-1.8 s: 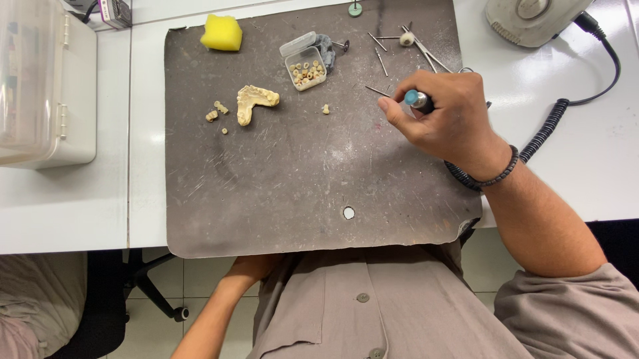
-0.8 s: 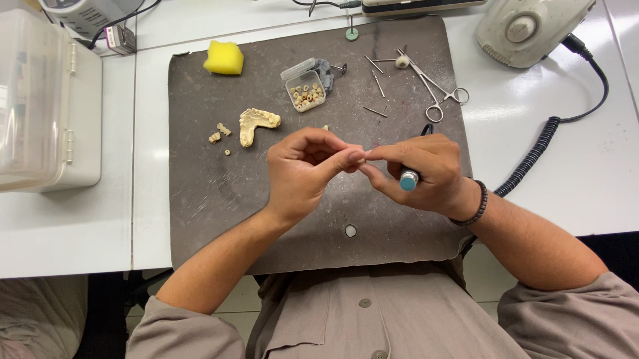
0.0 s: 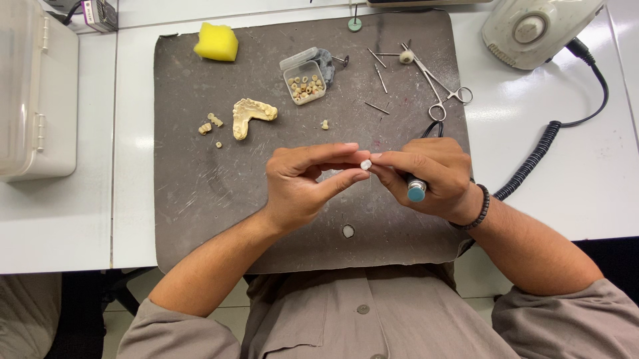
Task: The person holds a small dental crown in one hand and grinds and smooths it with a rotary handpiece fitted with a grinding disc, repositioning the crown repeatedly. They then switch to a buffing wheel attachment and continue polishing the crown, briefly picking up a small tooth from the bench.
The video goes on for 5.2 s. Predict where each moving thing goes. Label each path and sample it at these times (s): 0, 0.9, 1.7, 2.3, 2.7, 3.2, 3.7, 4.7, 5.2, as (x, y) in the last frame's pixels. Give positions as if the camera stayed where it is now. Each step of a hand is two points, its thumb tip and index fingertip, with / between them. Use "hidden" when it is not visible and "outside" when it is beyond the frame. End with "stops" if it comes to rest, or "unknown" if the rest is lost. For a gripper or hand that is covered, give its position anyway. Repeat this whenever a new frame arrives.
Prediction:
rotary handpiece with teal grinding disc: (417, 184) (418, 167) (398, 173) (399, 170) (400, 171) (401, 172) (402, 173) stops
small white dental crown: (365, 165) (374, 167) (378, 176) (379, 176) (380, 179) (380, 181) (379, 180) (383, 184) (382, 186)
left hand: (358, 178)/(359, 147) (362, 173)/(372, 163) (366, 180)/(375, 170) (367, 181)/(375, 170) (367, 184)/(373, 175) (367, 186)/(374, 176) (367, 185)/(373, 175) (368, 190)/(374, 180) (368, 190)/(374, 180)
right hand: (371, 165)/(379, 154) (371, 190)/(402, 165) (357, 196)/(407, 181) (358, 194)/(408, 178) (358, 196)/(408, 180) (358, 199)/(411, 182) (358, 198)/(410, 184) (359, 203)/(408, 183) (360, 204)/(407, 183)

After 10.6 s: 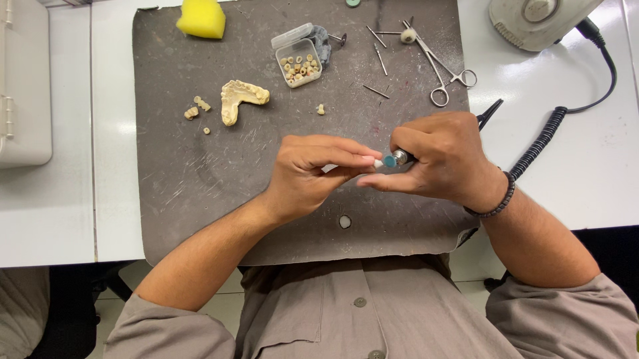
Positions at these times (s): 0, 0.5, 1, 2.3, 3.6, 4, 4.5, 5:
rotary handpiece with teal grinding disc: (402, 157) (400, 161) (398, 162) (402, 162) (396, 169) (400, 160) (399, 160) (404, 156)

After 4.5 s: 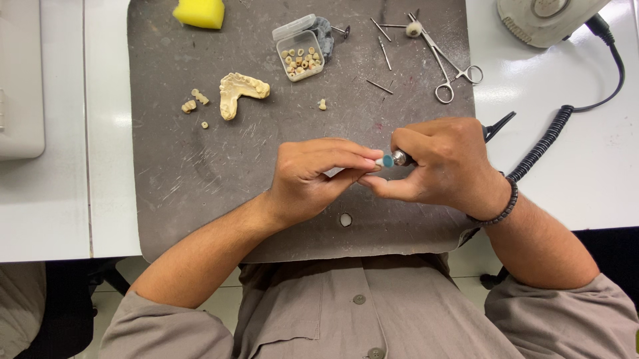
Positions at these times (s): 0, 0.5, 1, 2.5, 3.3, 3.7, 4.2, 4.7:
rotary handpiece with teal grinding disc: (401, 158) (406, 154) (403, 159) (401, 164) (420, 173) (421, 169) (407, 152) (404, 154)
small white dental crown: (379, 162) (381, 162) (381, 163) (382, 162) (371, 141) (372, 144) (384, 159) (383, 159)
left hand: (368, 172)/(371, 161) (367, 171)/(373, 161) (369, 171)/(373, 162) (369, 170)/(374, 161) (365, 153)/(373, 134) (369, 157)/(376, 138) (375, 168)/(379, 153) (374, 168)/(379, 155)
right hand: (370, 175)/(411, 162) (370, 175)/(416, 162) (368, 178)/(412, 166) (372, 177)/(407, 164) (381, 148)/(384, 142) (381, 152)/(382, 143) (362, 183)/(421, 160) (363, 182)/(419, 164)

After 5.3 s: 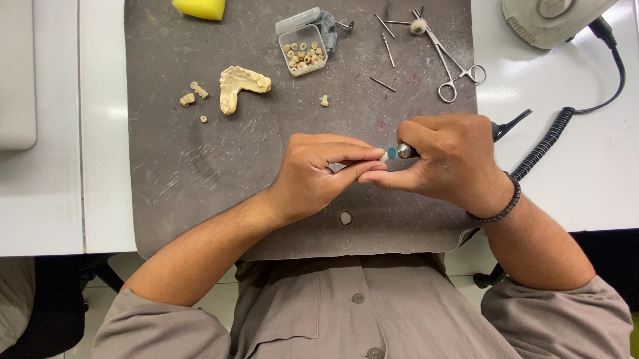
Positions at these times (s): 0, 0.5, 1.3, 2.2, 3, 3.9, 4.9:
rotary handpiece with teal grinding disc: (406, 151) (404, 152) (438, 155) (407, 154) (405, 154) (405, 159) (412, 165)
small white dental crown: (384, 157) (383, 158) (381, 144) (383, 156) (383, 158) (382, 155) (388, 174)
left hand: (375, 166)/(380, 151) (377, 167)/(381, 152) (375, 159)/(382, 138) (373, 169)/(374, 157) (374, 171)/(376, 158) (374, 165)/(371, 158) (374, 180)/(380, 176)
right hand: (364, 178)/(427, 158) (364, 179)/(424, 159) (392, 147)/(395, 138) (361, 190)/(418, 163) (361, 188)/(417, 165) (364, 182)/(419, 165) (368, 192)/(421, 166)

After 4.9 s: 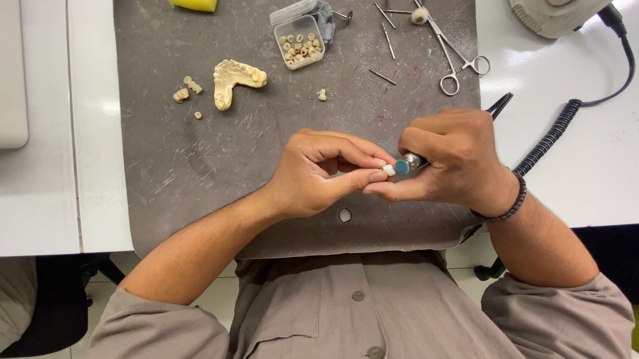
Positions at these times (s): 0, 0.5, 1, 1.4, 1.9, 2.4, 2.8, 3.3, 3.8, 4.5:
rotary handpiece with teal grinding disc: (413, 161) (410, 167) (407, 170) (405, 170) (404, 174) (410, 171) (409, 169) (409, 167) (409, 161) (405, 165)

